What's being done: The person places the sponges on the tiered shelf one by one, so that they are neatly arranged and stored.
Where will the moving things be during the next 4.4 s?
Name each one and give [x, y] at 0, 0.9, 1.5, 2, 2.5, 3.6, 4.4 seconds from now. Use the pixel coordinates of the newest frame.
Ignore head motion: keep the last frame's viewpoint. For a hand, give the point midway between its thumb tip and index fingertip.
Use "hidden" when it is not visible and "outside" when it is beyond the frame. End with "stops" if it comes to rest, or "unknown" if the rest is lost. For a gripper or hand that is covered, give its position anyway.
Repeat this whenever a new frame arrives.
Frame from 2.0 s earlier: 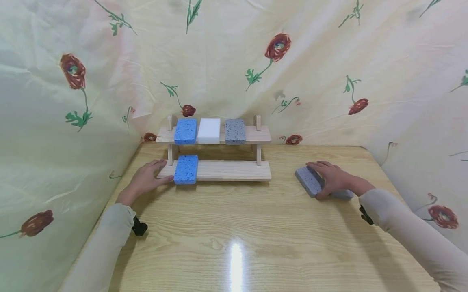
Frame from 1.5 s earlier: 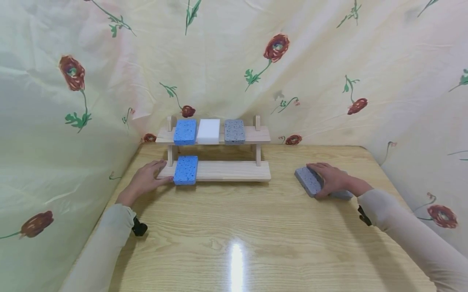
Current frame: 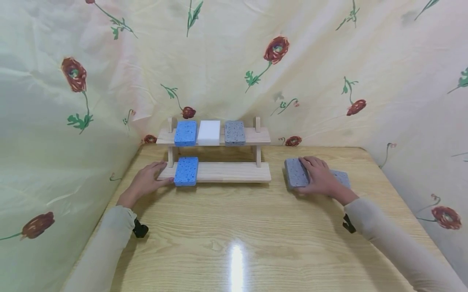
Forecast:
gray speckled sponge: [297, 174] [287, 169] [273, 171] [260, 175] [246, 177] [226, 173] [217, 170]
right hand: [306, 173] [296, 170] [282, 172] [269, 175] [255, 177] [234, 174] [224, 171]

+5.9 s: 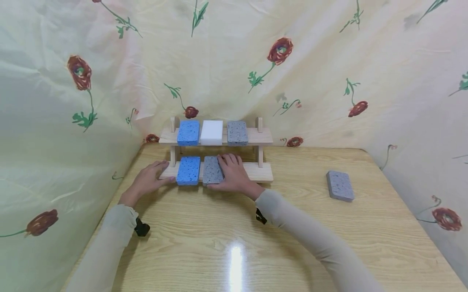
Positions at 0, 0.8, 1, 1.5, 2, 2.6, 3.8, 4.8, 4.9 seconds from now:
right hand: [220, 170] [219, 170] [219, 170] [219, 170] [219, 170] [224, 171] [252, 174] [290, 178] [295, 178]

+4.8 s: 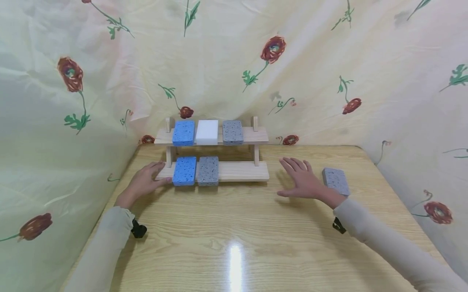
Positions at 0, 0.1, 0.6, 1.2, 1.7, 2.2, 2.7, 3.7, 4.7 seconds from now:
gray speckled sponge: [336, 182] [336, 182] [336, 182] [336, 182] [335, 181] [335, 182] [335, 181] [335, 181] [325, 177]
right hand: [286, 176] [290, 176] [312, 175] [331, 177] [339, 179] [342, 180] [344, 182] [345, 182] [335, 178]

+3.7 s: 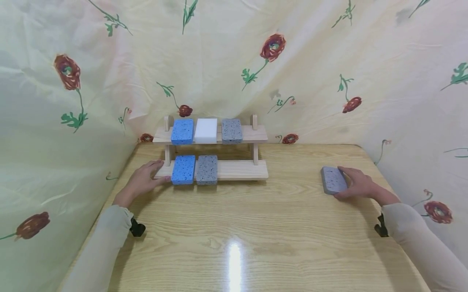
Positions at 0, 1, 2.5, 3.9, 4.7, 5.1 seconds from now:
gray speckled sponge: [334, 180] [325, 176] [300, 165] [284, 164] [274, 165] [267, 165]
right hand: [345, 181] [335, 177] [312, 166] [295, 164] [284, 166] [278, 166]

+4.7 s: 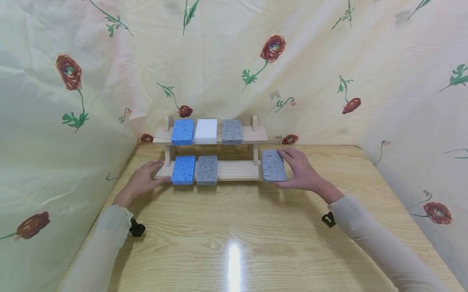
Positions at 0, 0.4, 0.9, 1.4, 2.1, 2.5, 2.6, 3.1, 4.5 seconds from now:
gray speckled sponge: [273, 165] [267, 166] [257, 166] [247, 167] [241, 168] [238, 169] [238, 169] [236, 168] [233, 168]
right hand: [284, 166] [278, 167] [267, 167] [258, 167] [251, 168] [248, 169] [247, 169] [247, 168] [243, 168]

